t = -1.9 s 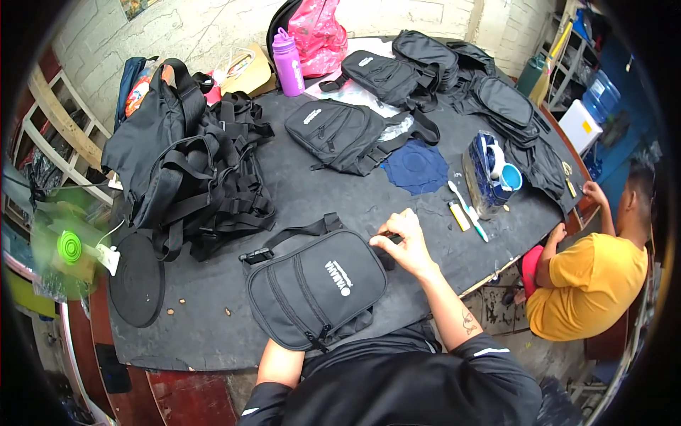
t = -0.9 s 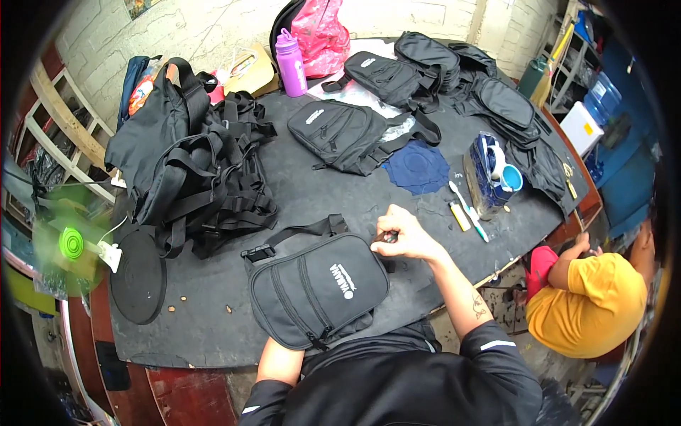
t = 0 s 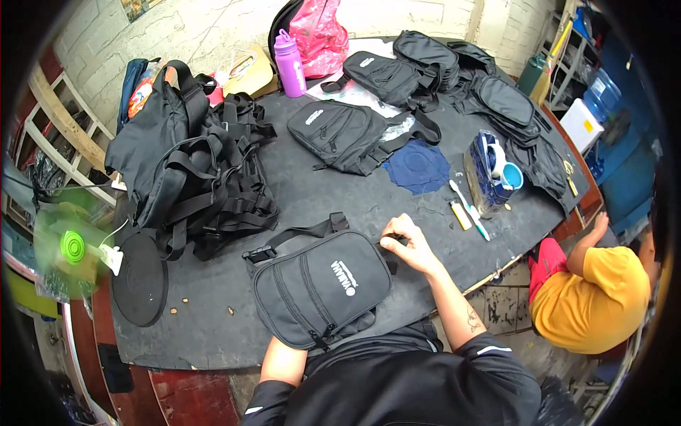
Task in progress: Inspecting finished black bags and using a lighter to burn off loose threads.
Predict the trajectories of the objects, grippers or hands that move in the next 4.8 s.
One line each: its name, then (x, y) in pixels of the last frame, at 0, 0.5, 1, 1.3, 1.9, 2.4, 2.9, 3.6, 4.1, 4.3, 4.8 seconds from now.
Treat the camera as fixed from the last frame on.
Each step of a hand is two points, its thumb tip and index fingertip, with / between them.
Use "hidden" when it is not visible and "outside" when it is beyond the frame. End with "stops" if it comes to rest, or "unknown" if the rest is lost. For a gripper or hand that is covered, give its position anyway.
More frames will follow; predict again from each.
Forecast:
black Yamaha leg bag: (321, 287) (322, 287) (322, 286) (320, 277) (318, 274) (317, 282) (323, 282) (321, 299) (316, 289) (318, 271) (315, 272)
thread snips: (394, 237) (388, 235) (382, 234) (373, 241) (388, 218) (414, 204) (411, 211) (398, 226) (416, 206) (381, 207) (373, 203)
right hand: (381, 245)/(385, 238) (389, 229)/(384, 240) (363, 242)/(367, 231) (369, 223)/(371, 227) (389, 226)/(386, 205) (407, 208)/(407, 193) (384, 219)/(389, 209) (387, 226)/(409, 214) (404, 224)/(414, 202) (400, 226)/(390, 192) (390, 225)/(382, 199)

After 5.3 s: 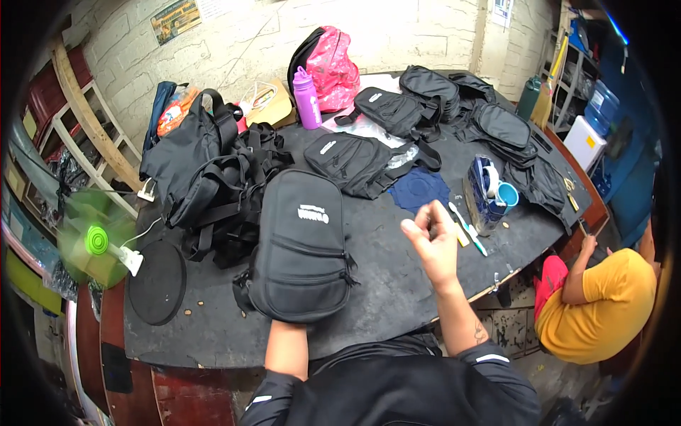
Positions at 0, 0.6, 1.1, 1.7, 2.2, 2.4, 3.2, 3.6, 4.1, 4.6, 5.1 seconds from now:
black Yamaha leg bag: (301, 247) (363, 224) (328, 227) (307, 245) (322, 246) (322, 243) (319, 208) (309, 209) (324, 199) (325, 202) (306, 210)
thread snips: (430, 220) (418, 225) (401, 239) (393, 243) (453, 227) (406, 269) (409, 206) (394, 207) (418, 210) (411, 235) (373, 287)
left hand: (287, 260)/(300, 236) (336, 262)/(353, 235) (316, 265)/(322, 233) (279, 255)/(298, 227) (290, 258)/(309, 230) (298, 250)/(317, 225) (287, 227)/(306, 205) (282, 225)/(301, 200) (292, 211)/(311, 190) (289, 210)/(310, 186) (281, 212)/(304, 190)
right hand: (404, 224)/(410, 230) (412, 215)/(409, 225) (393, 240)/(396, 257) (376, 244)/(386, 236) (437, 232)/(430, 242) (396, 257)/(403, 261) (396, 210)/(401, 219) (378, 211)/(387, 215) (397, 213)/(401, 213) (391, 236)/(396, 236) (348, 287)/(353, 290)

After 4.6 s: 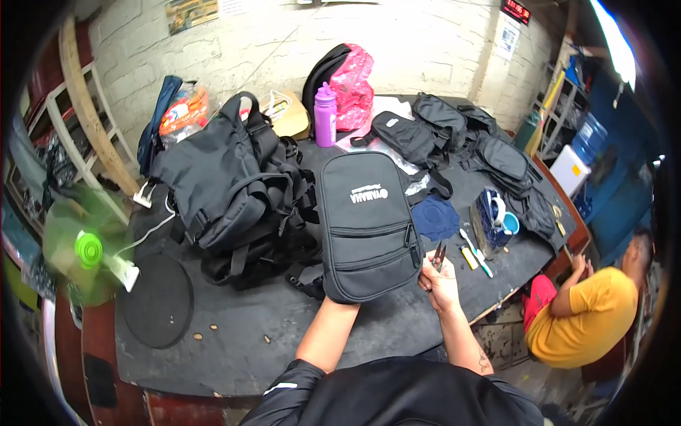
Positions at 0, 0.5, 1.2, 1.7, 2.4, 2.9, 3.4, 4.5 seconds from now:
black Yamaha leg bag: (368, 227) (354, 235) (373, 272) (377, 254) (370, 268) (351, 266) (361, 260) (364, 261)
thread snips: (438, 258) (437, 317) (537, 196) (508, 184) (520, 189) (456, 220) (462, 257) (462, 257)
yellow lighter: (469, 258) (469, 258) (469, 258) (469, 258) (469, 258) (469, 258) (462, 248) (444, 212)
left hand: (337, 235)/(361, 212) (325, 236)/(353, 215) (345, 208)/(370, 183) (355, 204)/(377, 182) (349, 220)/(372, 199) (377, 242)/(399, 228) (373, 233)/(395, 219) (341, 229)/(363, 213)
right hand: (423, 259)/(427, 259) (402, 309)/(404, 311) (436, 189)/(430, 207) (435, 195)/(429, 205) (431, 205)/(423, 217) (415, 232)/(420, 231) (456, 252)/(464, 243) (422, 210)/(420, 214)

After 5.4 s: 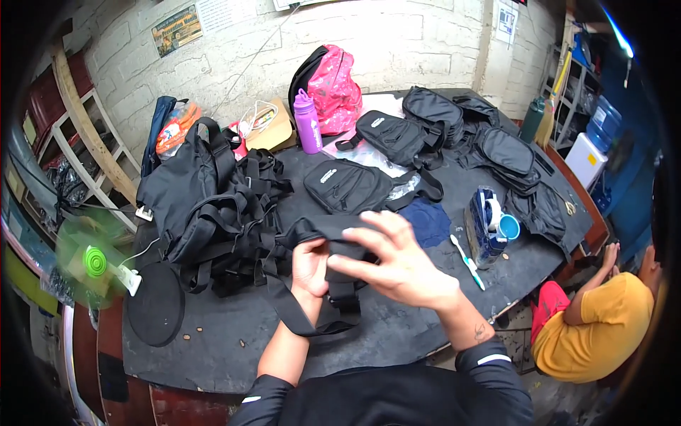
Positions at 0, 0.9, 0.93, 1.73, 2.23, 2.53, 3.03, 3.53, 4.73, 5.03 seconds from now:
black Yamaha leg bag: (330, 261) (350, 231) (351, 231) (327, 248) (345, 257) (349, 229) (370, 238) (375, 262) (364, 263) (371, 265)
thread snips: (410, 284) (410, 284) (410, 284) hidden hidden hidden (418, 152) (459, 145) (416, 258) (415, 250)
yellow lighter: hidden hidden hidden (426, 258) (429, 261) (432, 263) (438, 268) stops
left hand: (314, 241)/(327, 228) (308, 225)/(325, 217) (307, 224)/(324, 215) (367, 233)/(356, 227) (281, 226)/(312, 210) (329, 216)/(357, 209) (410, 344)/(414, 315) (360, 192)/(352, 166) (325, 227)/(306, 200) (313, 233)/(299, 212)
right hand: (369, 271)/(349, 257) (393, 188)/(401, 176) (394, 189)/(403, 177) (430, 258)/(433, 258) (387, 276)/(392, 266) (400, 210)/(394, 214) (384, 154)/(390, 142) (422, 145)/(428, 145) (410, 242)/(408, 250) (410, 238)/(406, 242)

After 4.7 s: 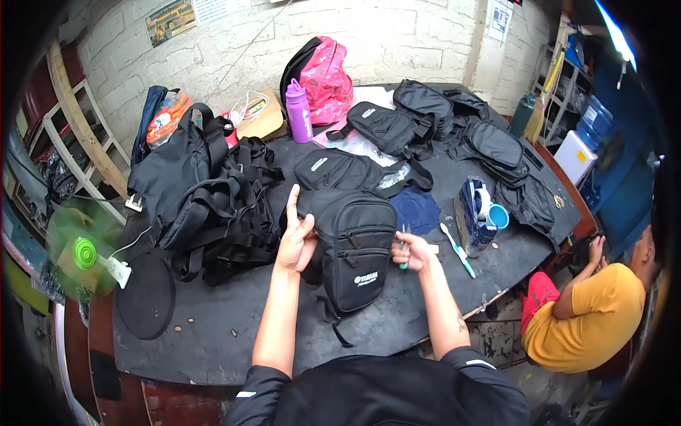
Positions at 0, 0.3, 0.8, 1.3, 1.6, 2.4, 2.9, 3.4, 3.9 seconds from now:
black Yamaha leg bag: (353, 250) (360, 253) (357, 257) (352, 270) (352, 271) (351, 274) stops
thread snips: (404, 245) (404, 237) (401, 235) (398, 233) (382, 241) (390, 237) (386, 226) (385, 229) (396, 221)
left hand: (315, 213)/(295, 188) (302, 221)/(288, 200) (367, 208)/(369, 197) (381, 213)/(366, 221) (381, 214)/(365, 224) (379, 217)/(363, 227) (379, 217)/(363, 227) (376, 216)/(363, 227) (378, 227)/(376, 214)
right hand: (398, 231)/(396, 238) (398, 226)/(394, 230) (391, 221)/(387, 227) (389, 238)/(395, 230) (380, 238)/(384, 231) (391, 242)/(390, 234) (391, 225)/(395, 225) (390, 243)/(393, 245) (383, 216)/(383, 227)

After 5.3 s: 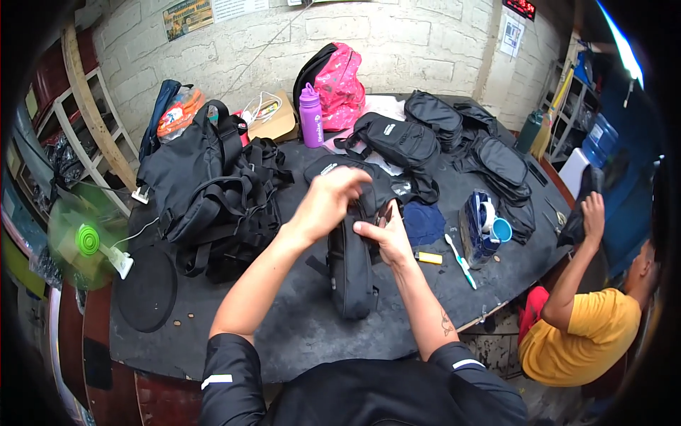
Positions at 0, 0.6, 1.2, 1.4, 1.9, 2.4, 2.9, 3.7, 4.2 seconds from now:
black Yamaha leg bag: (353, 250) (388, 260) (379, 259) (377, 251) (363, 249) (367, 249) (364, 250) (365, 238) (371, 235)
thread snips: (384, 214) (419, 214) (448, 214) (456, 214) (445, 210) (434, 206) (433, 204) (442, 193) (425, 182)
left hand: (351, 190)/(364, 175) (323, 202)/(346, 209) (319, 213)/(331, 209) (294, 218)/(309, 218) (292, 222)/(318, 216) (309, 210)/(339, 214) (309, 205)/(337, 205) (290, 194)/(314, 190) (356, 178)/(354, 184)
right hand: (356, 228)/(371, 190) (452, 218)/(426, 202) (434, 219)/(402, 225) (458, 203)/(451, 205) (422, 227)/(403, 228) (422, 198)/(410, 200) (417, 192)/(419, 203) (436, 178)/(423, 185) (413, 178)/(408, 183)

